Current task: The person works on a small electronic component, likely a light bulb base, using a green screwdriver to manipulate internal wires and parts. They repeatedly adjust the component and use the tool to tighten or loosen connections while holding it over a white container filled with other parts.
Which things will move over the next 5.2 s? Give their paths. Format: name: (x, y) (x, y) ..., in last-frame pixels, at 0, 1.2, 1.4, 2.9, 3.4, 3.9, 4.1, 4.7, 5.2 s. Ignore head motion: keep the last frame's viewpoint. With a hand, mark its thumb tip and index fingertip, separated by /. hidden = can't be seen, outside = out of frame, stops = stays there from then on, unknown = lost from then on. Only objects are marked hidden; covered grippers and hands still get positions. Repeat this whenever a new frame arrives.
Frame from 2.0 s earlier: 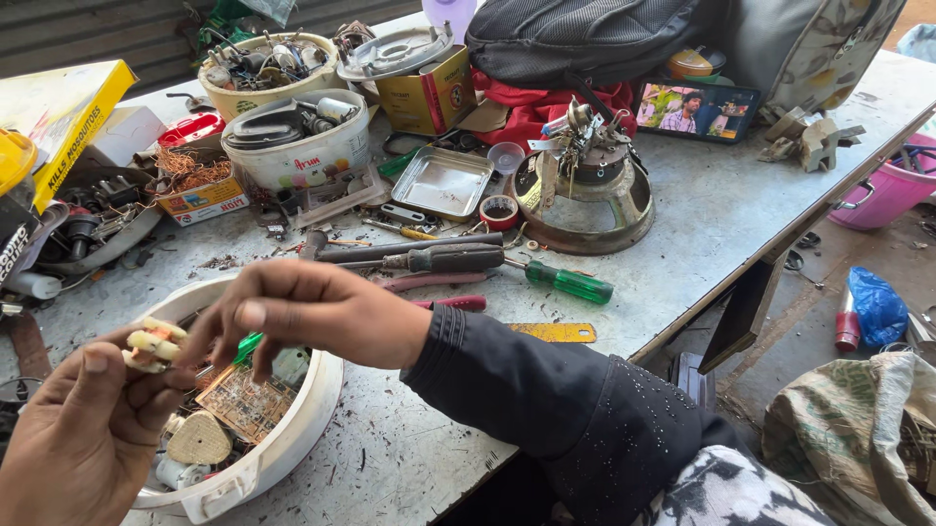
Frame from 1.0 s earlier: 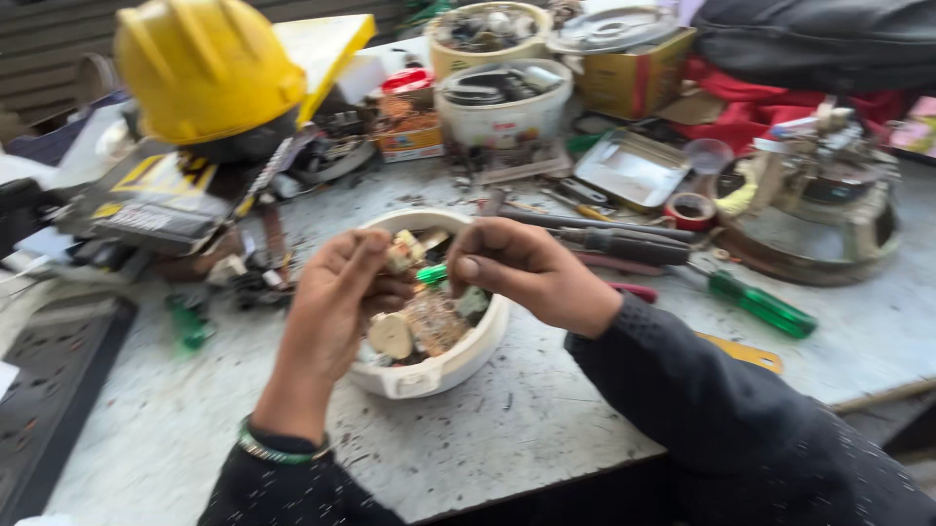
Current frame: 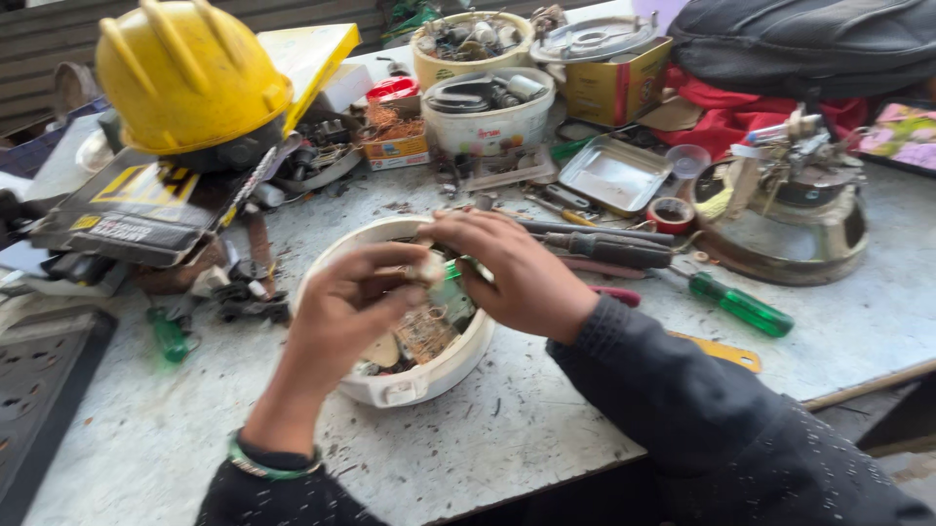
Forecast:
small cream plastic bobbin with copper winding: (427, 269) (404, 271) (379, 257) (395, 264) (354, 250) (335, 250) (382, 268) (335, 248) (396, 290)
left hand: (413, 297)/(417, 255) (387, 295)/(385, 253) (374, 284)/(368, 245) (379, 288)/(381, 251) (347, 282)/(338, 243) (331, 280)/(320, 242) (364, 294)/(362, 251) (335, 276)/(326, 237) (384, 312)/(387, 271)
right hand: (460, 274)/(423, 232) (447, 270)/(419, 211) (438, 294)/(415, 270) (456, 269)/(424, 240) (430, 341)/(412, 317) (425, 311)/(421, 322) (466, 233)/(421, 226) (420, 318)/(424, 327) (464, 236)/(443, 143)

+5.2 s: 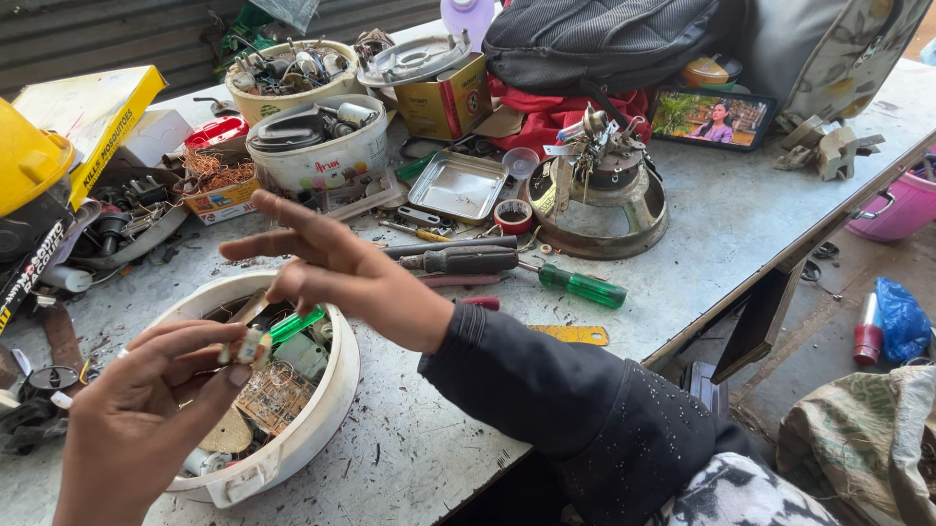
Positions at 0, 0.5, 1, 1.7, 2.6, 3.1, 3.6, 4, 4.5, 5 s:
small cream plastic bobbin with copper winding: (247, 348) (208, 329) (212, 321) (239, 345) (234, 339) (235, 339) (234, 359) (261, 399) stops
left hand: (236, 374)/(233, 330) (208, 357)/(187, 321) (211, 350)/(186, 314) (245, 365)/(239, 318) (239, 364)/(227, 326) (226, 369)/(222, 322) (239, 369)/(235, 321) (249, 378)/(261, 352) (216, 351)/(224, 329) (232, 350)/(237, 331)
right hand: (291, 281)/(260, 191) (271, 368)/(249, 355) (273, 375)/(250, 344) (273, 349)/(244, 339) (266, 362)/(260, 358) (271, 316)/(224, 289) (266, 369)/(233, 353) (275, 324)/(233, 275) (271, 359)/(267, 341) (319, 233)/(295, 212)

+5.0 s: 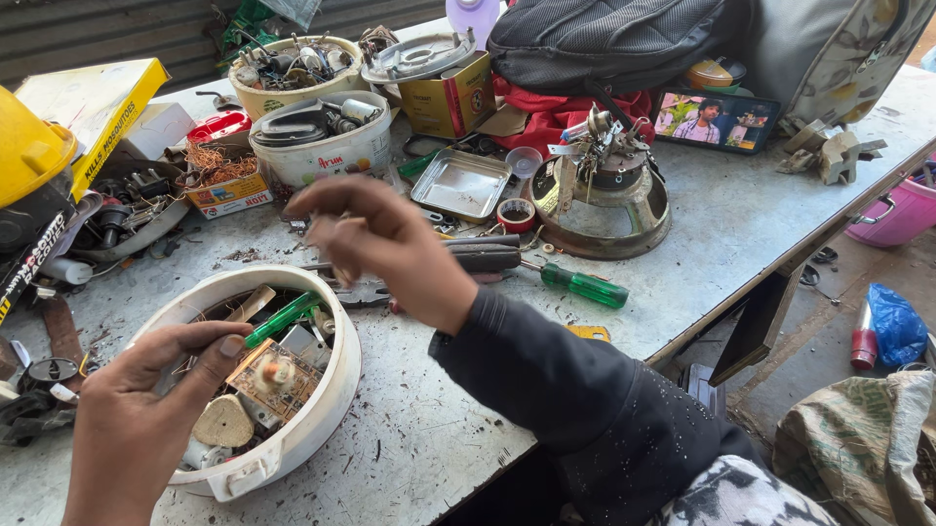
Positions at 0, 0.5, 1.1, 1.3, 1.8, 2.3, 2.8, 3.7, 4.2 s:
small cream plastic bobbin with copper winding: (275, 374) (275, 374) (275, 374) (275, 374) (275, 374) (275, 374) (306, 370) (249, 362) (231, 344)
thin loose copper wire: hidden hidden hidden hidden hidden hidden (292, 280) (316, 258) hidden
left hand: (231, 351)/(237, 332) (251, 353)/(253, 335) (275, 347)/(277, 335) (282, 352)/(288, 324) (291, 359)/(294, 355) (270, 359)/(278, 360) (311, 372)/(301, 343) (278, 359)/(272, 352) (261, 339)/(250, 319)
right hand: (319, 234)/(295, 213) (332, 231)/(314, 248) (312, 287)/(309, 297) (311, 292)/(306, 298) (374, 185)/(353, 210) (316, 285)/(321, 295) (311, 263)/(293, 290) (344, 236)/(322, 258) (293, 328)/(249, 304)

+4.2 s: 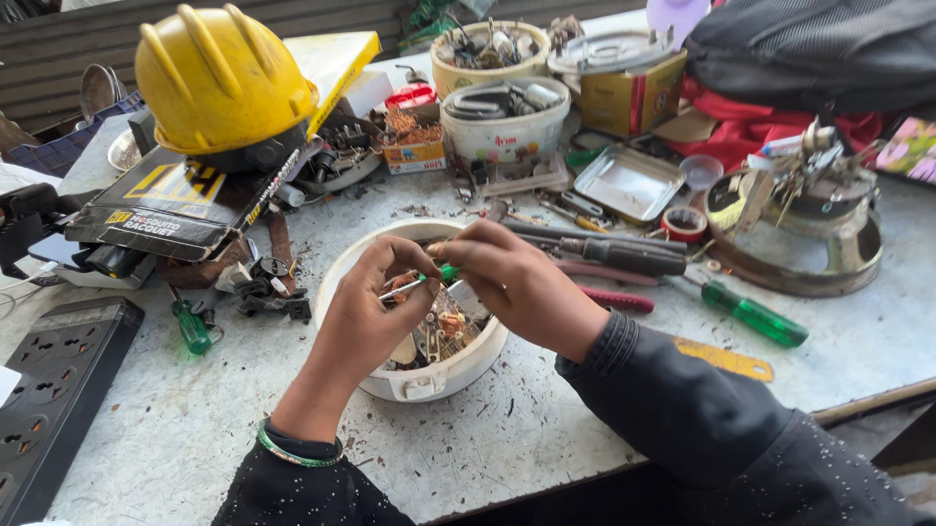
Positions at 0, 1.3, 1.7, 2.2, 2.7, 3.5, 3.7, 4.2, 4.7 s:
small cream plastic bobbin with copper winding: (405, 285) (393, 257) (423, 250) (473, 255) (395, 267) (472, 300) (441, 285) (457, 264) (434, 261)
left hand: (433, 286)/(426, 266) (431, 276)/(429, 246) (434, 285)/(440, 248) (434, 304)/(426, 251) (367, 265)/(370, 261) (428, 328)/(427, 283) (415, 314)/(417, 278) (428, 299)/(425, 254) (436, 291)/(433, 237)
right hand: (463, 283)/(435, 253) (427, 197)/(421, 208) (449, 173)/(452, 187) (434, 172)/(417, 173) (406, 252)/(391, 252) (415, 208)/(400, 204) (419, 209)/(408, 203) (434, 196)/(425, 181) (460, 284)/(448, 262)

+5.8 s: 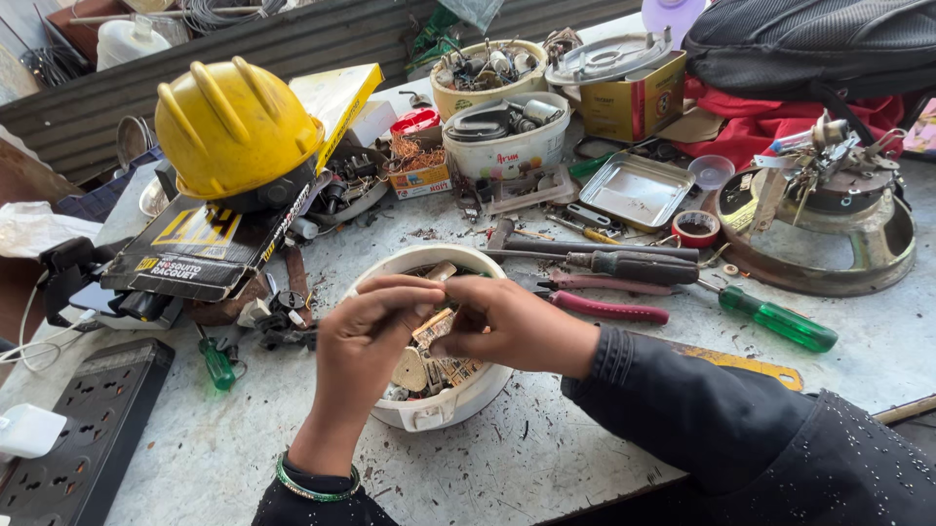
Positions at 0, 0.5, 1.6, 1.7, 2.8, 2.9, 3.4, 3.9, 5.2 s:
small cream plastic bobbin with copper winding: (479, 321) (479, 321) (479, 321) (479, 321) (479, 321) (479, 321) (479, 321) (468, 343) (440, 382)
thin loose copper wire: (446, 302) (460, 257) (462, 256) (462, 261) (486, 241) (480, 247) (460, 269) stops
left hand: (424, 308)/(435, 298) (450, 331)/(461, 310) (467, 349)/(481, 329) (439, 317)/(456, 308) (396, 281)/(414, 261) (405, 293)/(407, 272) (400, 304)/(399, 288) (475, 362)/(463, 303) (455, 328)/(454, 275)
right hand: (442, 352)/(429, 318) (475, 254)/(456, 254) (458, 285)/(427, 257) (460, 298)/(429, 256) (506, 209)/(489, 223) (499, 219)/(481, 228) (462, 282)/(454, 264) (459, 268)/(451, 262) (459, 292)/(458, 267)

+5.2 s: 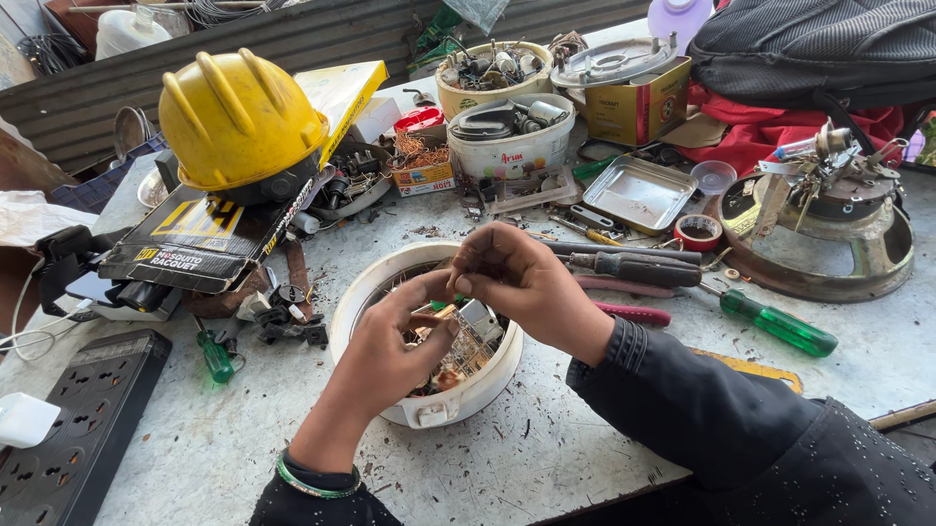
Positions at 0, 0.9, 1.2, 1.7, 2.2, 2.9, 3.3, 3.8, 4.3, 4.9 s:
small cream plastic bobbin with copper winding: (443, 377) (467, 334) (478, 315) (460, 357) (460, 357) (460, 357) (460, 357) hidden hidden hidden
thin loose copper wire: (465, 263) (487, 263) (495, 263) (449, 307) hidden hidden hidden (421, 298) (414, 308) (422, 302)
left hand: (460, 324)/(460, 271) (381, 285)/(377, 252) (399, 311)/(401, 283) (391, 304)/(403, 300) (438, 324)/(439, 313) (410, 306)/(424, 305) (411, 309)/(424, 308) (425, 319)/(420, 282) (405, 314)/(413, 300) (418, 325)/(416, 291)
right hand: (464, 287)/(464, 262) (474, 290)/(475, 280) (470, 281)/(480, 272) (449, 322)/(443, 300) (547, 176)/(524, 188) (486, 235)/(467, 236) (495, 222)/(477, 215) (459, 280)/(442, 267) (445, 334)/(432, 311) (457, 301)/(441, 280)

